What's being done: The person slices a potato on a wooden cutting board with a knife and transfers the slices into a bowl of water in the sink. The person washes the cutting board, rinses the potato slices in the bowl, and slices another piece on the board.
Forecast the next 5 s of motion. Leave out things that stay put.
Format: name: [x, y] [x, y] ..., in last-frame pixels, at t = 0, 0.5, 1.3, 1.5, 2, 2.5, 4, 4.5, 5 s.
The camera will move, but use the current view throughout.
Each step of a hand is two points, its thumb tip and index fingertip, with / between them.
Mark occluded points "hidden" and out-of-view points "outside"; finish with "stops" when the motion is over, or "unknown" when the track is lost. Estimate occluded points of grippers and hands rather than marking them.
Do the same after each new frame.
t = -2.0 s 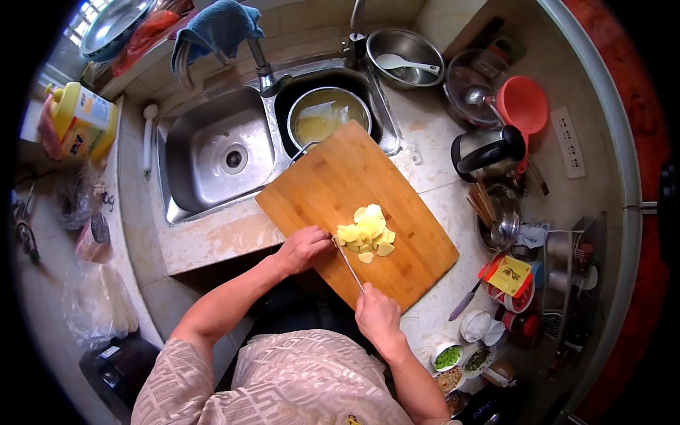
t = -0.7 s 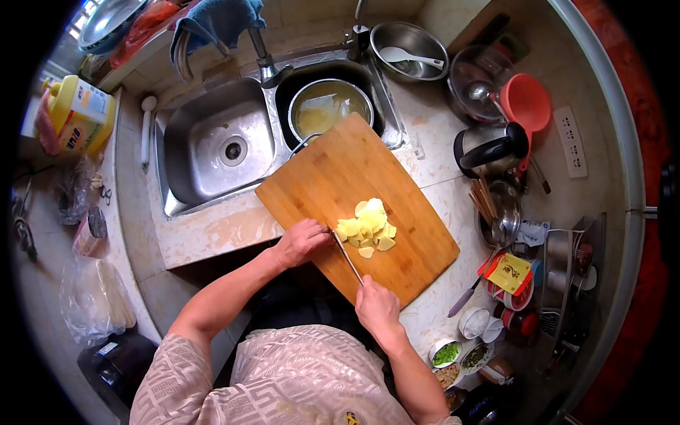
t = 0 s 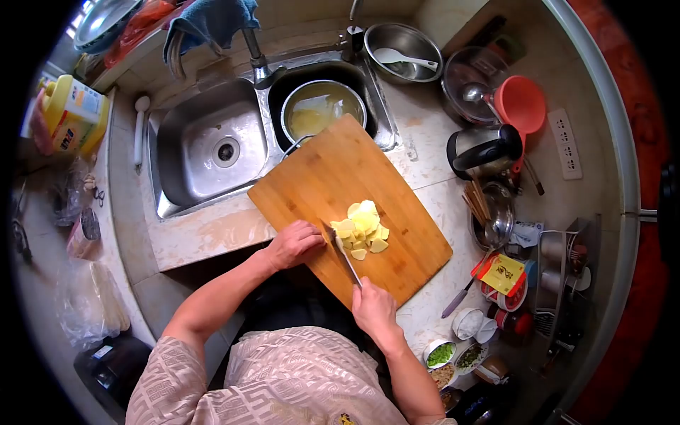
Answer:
cleaver with dark red handle: [345, 258] [344, 259] [338, 257] [335, 254] [360, 273] [374, 269] [398, 283] [400, 254] [374, 236]
left hand: [321, 246]/[322, 240] [318, 246]/[321, 241] [316, 245]/[319, 240] [315, 246]/[319, 240] [374, 260]/[380, 219] [357, 232]/[370, 215] [358, 221]/[367, 198] [354, 235]/[354, 203] [385, 249]/[376, 211]
right hand: [356, 287]/[363, 291] [355, 287]/[362, 291] [352, 287]/[359, 290] [348, 282]/[355, 285] [369, 295]/[369, 300] [381, 311]/[392, 294] [407, 325]/[418, 305] [402, 281]/[395, 291] [373, 263]/[371, 274]

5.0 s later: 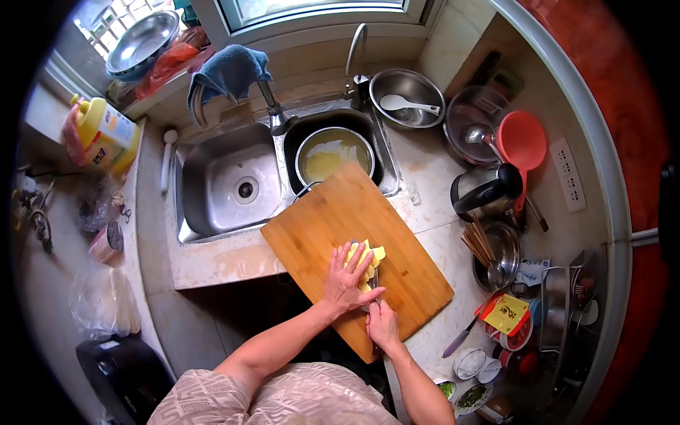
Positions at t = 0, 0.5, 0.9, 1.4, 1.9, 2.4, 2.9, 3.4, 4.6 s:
cleaver with dark red handle: [374, 276] [356, 245] [316, 156] [356, 153] [397, 237] [410, 273] [409, 259] [355, 144] [381, 211]
pile of potato slices: [365, 261] [355, 214] [320, 140] [345, 172] [334, 160] stops
single small potato slice: hidden hidden [334, 271] [334, 271] [334, 271] [331, 264] [324, 170] hidden hidden
left hand: [381, 288]/[373, 253] [358, 228]/[353, 206] [331, 145]/[328, 142] [346, 185]/[352, 164] [338, 196]/[337, 192] [332, 275]/[333, 271] [325, 169]/[326, 166] [345, 301]/[357, 281] [320, 145]/[323, 141]
right hand: [372, 301]/[370, 311] [352, 263]/[351, 278] [320, 165]/[320, 174] [355, 178]/[356, 186] [397, 275]/[391, 279] [406, 308]/[400, 314] [411, 301]/[406, 300] [376, 174]/[377, 159] [382, 262]/[392, 246]

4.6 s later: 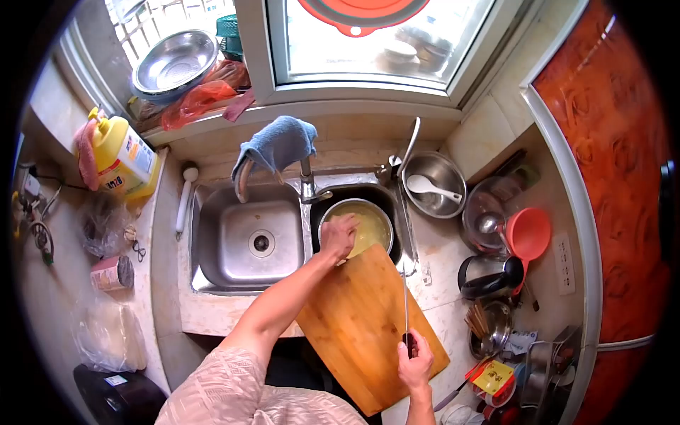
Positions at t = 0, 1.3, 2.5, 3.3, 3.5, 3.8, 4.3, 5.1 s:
cleaver with dark red handle: [405, 301] [265, 231] [349, 198] [432, 212] [432, 196] stops
wooden cutting board: [368, 326] [368, 326] [368, 326] [368, 326] [368, 326] [368, 326] [365, 329] [284, 268]
left hand: [352, 226]/[355, 222] [221, 256]/[222, 256] [269, 102]/[297, 143] [272, 189]/[276, 200] [268, 211]/[270, 214] [304, 255]/[302, 254] [353, 263]/[341, 263] [217, 176]/[243, 182]
right hand: [402, 344]/[411, 330] [273, 262]/[267, 244] [315, 251]/[314, 255] [422, 258]/[430, 253] [430, 220]/[441, 218] [437, 229]/[451, 220] [383, 400]/[376, 411] [312, 312]/[314, 302]

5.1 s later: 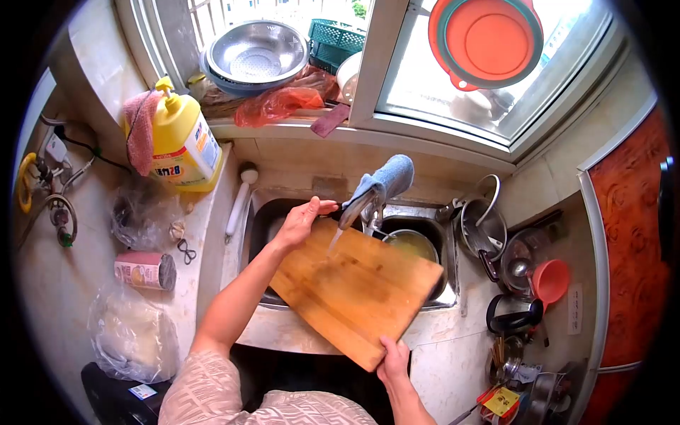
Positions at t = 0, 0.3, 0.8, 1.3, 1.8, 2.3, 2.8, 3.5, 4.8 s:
wooden cutting board: [348, 290] [342, 280] [342, 274] [337, 275] [337, 273] [342, 276] [366, 298] [372, 299] [373, 323]
chrome swivel faucet spout: [356, 208] [382, 235] stops
blue towel: [386, 180] [393, 194] stops
left hand: [317, 197]/[334, 205] [356, 238]/[374, 236] [354, 243]/[341, 226] [324, 281]/[317, 261] [368, 309]/[367, 284] [344, 239]/[333, 227] [338, 236]/[328, 230] [301, 250]/[296, 242] [410, 384]/[425, 359]
right hand: [383, 336]/[381, 326] [367, 318]/[365, 314] [371, 322]/[370, 315] [376, 316]/[373, 309] [397, 307]/[379, 298] [369, 319]/[374, 303] [387, 362]/[398, 340] [401, 365]/[408, 343] [417, 389]/[419, 370]

